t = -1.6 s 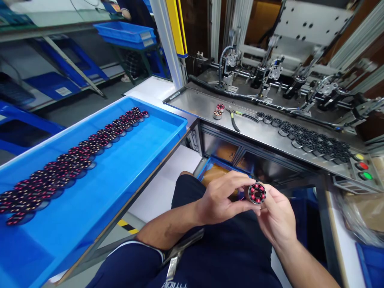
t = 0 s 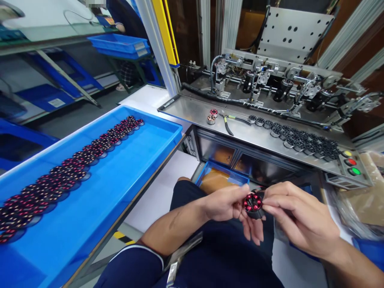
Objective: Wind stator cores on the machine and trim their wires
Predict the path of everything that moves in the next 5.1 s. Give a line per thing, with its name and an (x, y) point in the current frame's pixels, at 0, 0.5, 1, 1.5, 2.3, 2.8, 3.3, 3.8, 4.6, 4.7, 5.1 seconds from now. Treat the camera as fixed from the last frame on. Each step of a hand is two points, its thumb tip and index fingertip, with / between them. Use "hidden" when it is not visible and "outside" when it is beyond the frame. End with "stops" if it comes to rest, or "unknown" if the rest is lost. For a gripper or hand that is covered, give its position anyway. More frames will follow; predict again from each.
red-wound stator core: (253, 204) (256, 202) (259, 198) (259, 191) (259, 194) (260, 192) (255, 201) (247, 184) (247, 194) (246, 194) (241, 202)
left hand: (244, 184)/(260, 209) (245, 177)/(271, 209) (239, 171)/(263, 188) (262, 209)/(258, 181) (261, 218)/(265, 192) (249, 189)/(249, 173) (248, 212)/(256, 193) (250, 193)/(254, 177) (253, 207)/(255, 188) (249, 204)/(258, 188) (239, 210)/(250, 197)
right hand: (267, 203)/(262, 207) (274, 193)/(273, 201) (278, 190)/(278, 199) (280, 187)/(281, 194) (275, 191)/(255, 193) (258, 203)/(267, 185) (253, 210)/(270, 196) (251, 209)/(260, 195) (268, 197)/(271, 205) (269, 208)/(271, 191) (254, 185)/(255, 195)

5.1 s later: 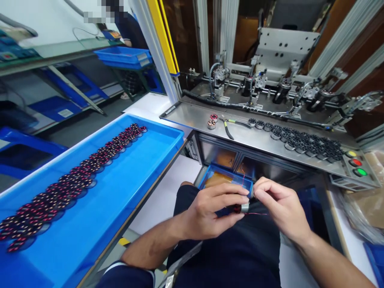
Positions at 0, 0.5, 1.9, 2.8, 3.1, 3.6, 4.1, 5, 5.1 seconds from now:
red-wound stator core: (242, 207) (195, 174) (225, 182) (228, 186) (228, 187) (231, 191) (231, 191) (232, 194) (232, 195)
green and black wire cutters: (230, 126) (224, 122) (244, 213) (244, 213) (244, 213) (247, 209) (253, 209) (252, 220) (252, 220)
left hand: (241, 215)/(250, 202) (196, 177)/(197, 165) (232, 193)/(229, 173) (230, 193)/(232, 180) (230, 193)/(232, 181) (231, 200)/(235, 187) (233, 203)/(235, 190) (231, 201)/(233, 187) (232, 202)/(233, 187)
right hand: (255, 190)/(256, 200) (220, 131)/(227, 117) (242, 230)/(236, 201) (245, 233)/(238, 204) (244, 230)/(236, 205) (247, 224)/(242, 197) (251, 223)/(247, 199) (262, 252)/(251, 213) (262, 251)/(250, 212)

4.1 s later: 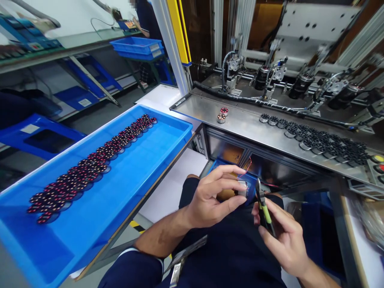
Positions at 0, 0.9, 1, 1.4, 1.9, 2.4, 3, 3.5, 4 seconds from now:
red-wound stator core: (242, 189) (242, 192) (242, 192) (240, 191) (237, 188) (222, 181) (225, 187) (221, 181) (221, 177)
green and black wire cutters: (263, 210) (262, 222) (263, 222) (263, 220) (271, 211) (272, 216) stops
left hand: (243, 201)/(246, 188) (240, 199)/(246, 185) (241, 200)/(246, 185) (240, 201)/(244, 183) (239, 202)/(232, 176) (218, 184)/(228, 164) (220, 193)/(227, 163) (230, 190)/(218, 166) (231, 186)/(220, 160)
right hand: (260, 224)/(257, 198) (271, 255)/(262, 214) (270, 254)/(261, 213) (267, 247)/(254, 211) (272, 237)/(264, 207) (275, 238)/(264, 215) (273, 238)/(262, 216) (271, 239)/(259, 214) (271, 237)/(259, 212)

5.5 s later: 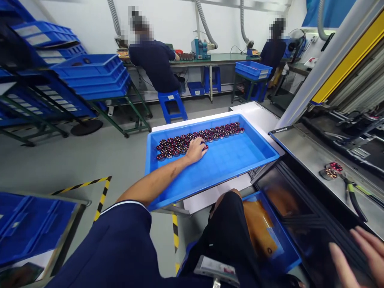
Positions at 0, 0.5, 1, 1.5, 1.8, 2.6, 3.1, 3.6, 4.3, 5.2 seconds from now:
copper-wound stator core: (329, 173) (329, 173) (326, 173) (325, 172) outside outside outside outside outside outside
left hand: (208, 151)/(207, 149) (233, 148)/(235, 138) (328, 186)/(333, 163) (331, 182)/(334, 162) outside outside outside outside outside outside

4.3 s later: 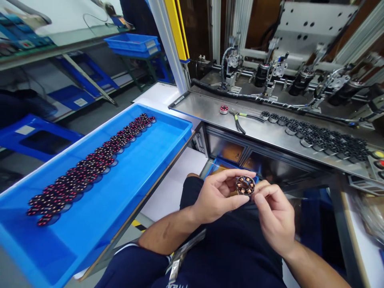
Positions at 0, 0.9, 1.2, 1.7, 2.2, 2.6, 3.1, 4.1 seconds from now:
copper-wound stator core: (245, 186) (245, 195) (241, 188) (244, 192) (244, 192) (248, 194) (252, 203) (258, 192)
left hand: (254, 204)/(254, 175) (254, 206)/(255, 184) (251, 203)/(249, 178) (252, 209)/(253, 182) (251, 206)/(253, 183) (256, 212)/(256, 186) (260, 227)/(261, 198) (248, 197)/(257, 185)
right hand: (257, 195)/(257, 202) (261, 184)/(258, 193) (252, 203)/(254, 190) (260, 197)/(260, 202) (258, 199)/(257, 200) (258, 208)/(264, 198) (259, 215)/(258, 219) (269, 196)/(268, 200)

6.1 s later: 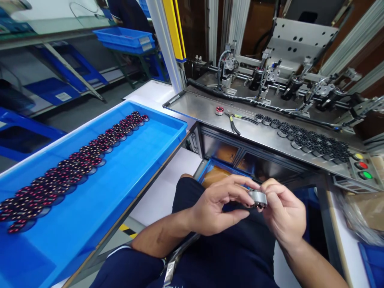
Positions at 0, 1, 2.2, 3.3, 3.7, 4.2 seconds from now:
copper-wound stator core: (258, 198) (256, 198) (248, 192) (252, 190) (246, 177) (255, 188)
left hand: (250, 218)/(253, 206) (257, 207)/(257, 195) (242, 194)/(257, 199) (253, 206)/(251, 182) (249, 194)/(242, 177) (253, 209)/(253, 179)
right hand: (267, 193)/(263, 200) (269, 204)/(265, 202) unknown

